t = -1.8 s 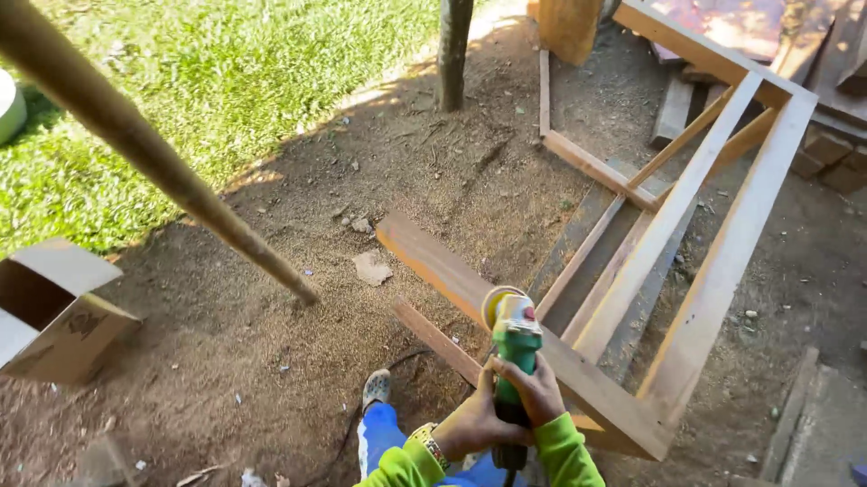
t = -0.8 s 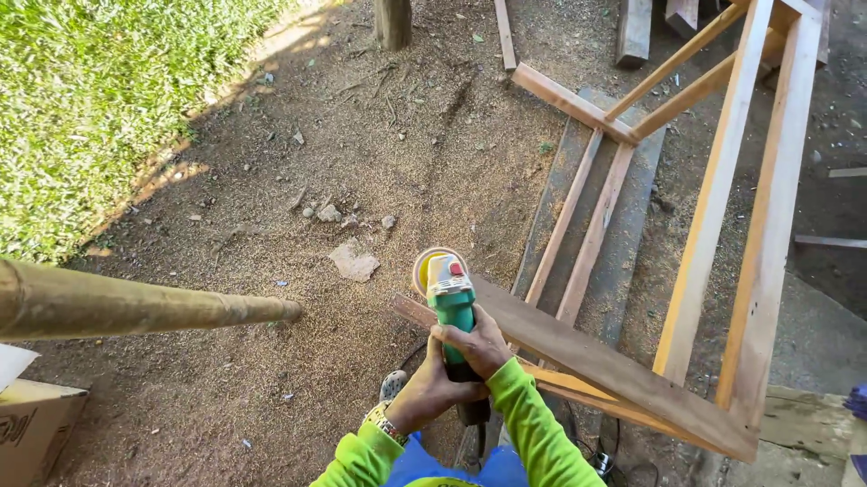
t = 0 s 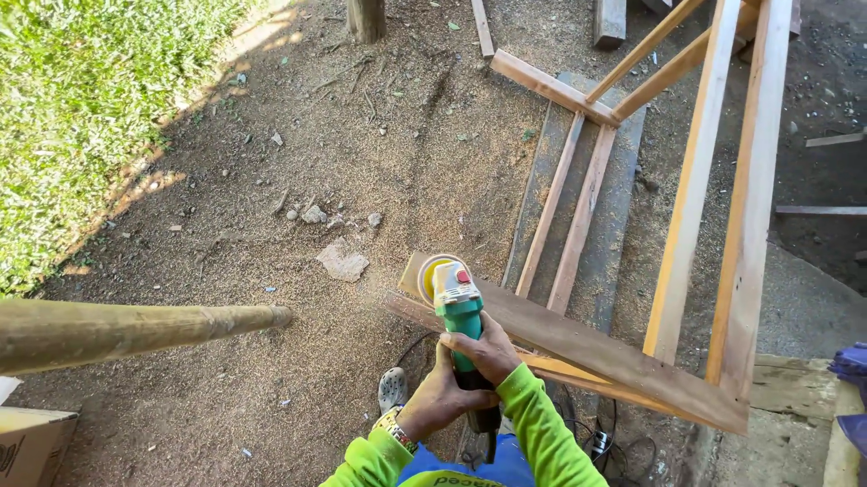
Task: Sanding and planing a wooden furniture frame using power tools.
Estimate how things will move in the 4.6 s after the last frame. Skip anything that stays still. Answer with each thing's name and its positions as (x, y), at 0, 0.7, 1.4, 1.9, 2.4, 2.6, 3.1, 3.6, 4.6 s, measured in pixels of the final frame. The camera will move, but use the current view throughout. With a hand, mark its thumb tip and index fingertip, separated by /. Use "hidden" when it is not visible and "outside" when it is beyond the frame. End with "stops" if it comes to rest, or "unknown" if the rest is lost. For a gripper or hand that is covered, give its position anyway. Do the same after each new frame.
green angle grinder with sanding disc: (462, 322) (509, 344) (558, 375) (624, 393) (673, 415) (695, 425) (749, 450) (807, 467) (847, 369)
left hand: (494, 398)/(465, 337) (541, 427)/(506, 359) (590, 460)/(556, 391) (656, 479)/(615, 408) outside/(659, 427) outside/(681, 434) outside/(742, 465) outside/(803, 483) (674, 365)/(638, 324)
right hand: (448, 337)/(452, 313) (493, 359)/(494, 335) (543, 388)/(541, 361) (611, 404)/(606, 377) (665, 425)/(656, 397) (685, 435)/(674, 406) (738, 459)/(721, 429) (796, 479)/(776, 453) (840, 379)/(826, 365)

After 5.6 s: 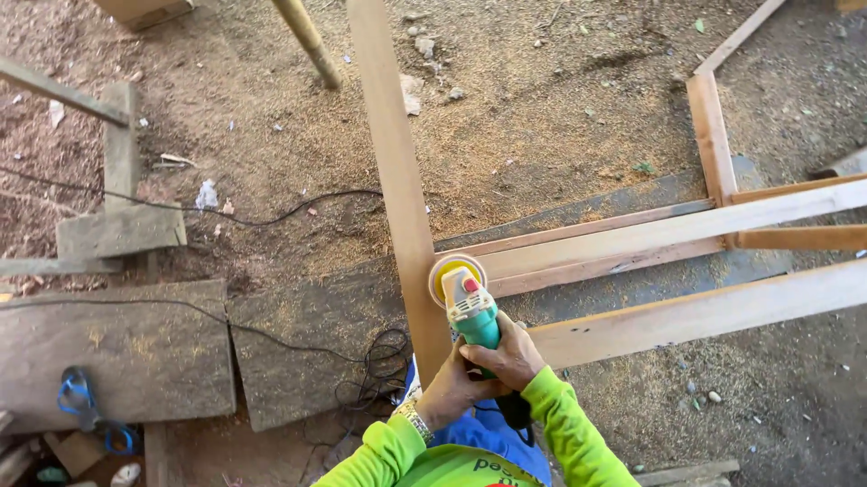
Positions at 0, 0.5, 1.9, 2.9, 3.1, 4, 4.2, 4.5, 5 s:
green angle grinder with sanding disc: (478, 329) (488, 321) (595, 295) (735, 263) (726, 264) (555, 288) (519, 294) (487, 299) (527, 375)
left hand: (508, 389)/(490, 332) (524, 374)/(503, 324) (634, 352)/(613, 302) (764, 320)/(744, 277) (758, 323)/(728, 275) (587, 344)/(574, 304) (554, 346)/(542, 307) (520, 351)/(505, 308) (551, 439)/(527, 369)
right hand: (466, 352)/(470, 319) (480, 343)/(483, 312) (586, 316)/(583, 288) (716, 276)/(708, 264) (710, 279)/(704, 266) (544, 308)/(545, 286) (509, 315)/(509, 290) (478, 322)/(479, 295) (511, 395)/(514, 366)

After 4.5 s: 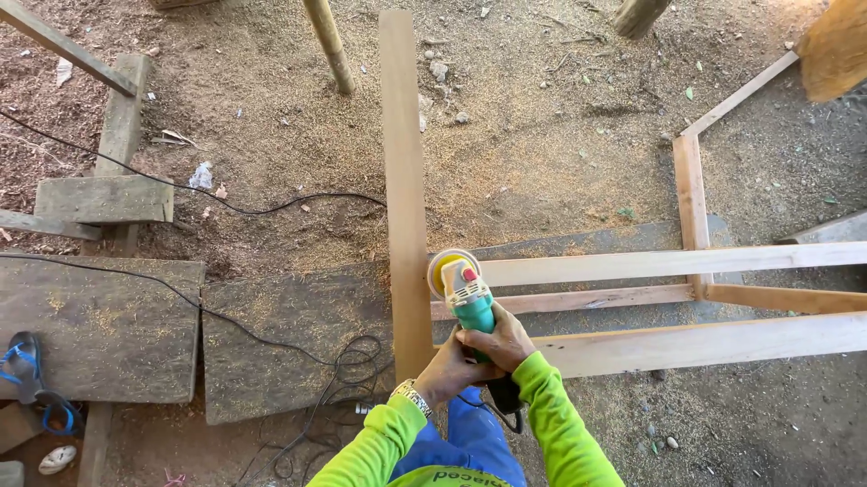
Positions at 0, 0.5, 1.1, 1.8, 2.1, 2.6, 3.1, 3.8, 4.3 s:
green angle grinder with sanding disc: (474, 315) (503, 396) (481, 417) (527, 418) (571, 409) (647, 400) (671, 407) (491, 434) (520, 426)
left hand: (500, 370)/(490, 327) (519, 463)/(503, 390) (501, 484)/(487, 404) (549, 486)/(536, 417) (594, 478)/(586, 430) (674, 472)/(654, 407) (690, 479)/(675, 424) outside/(506, 426) outside/(539, 423)
right hand: (462, 335)/(467, 310) (484, 413)/(490, 386) (466, 435)/(474, 399) (513, 435)/(519, 406) (557, 426)/(559, 399) (635, 414)/(630, 394) (653, 416)/(649, 397) (488, 461)/(483, 415) (516, 453)/(513, 410)

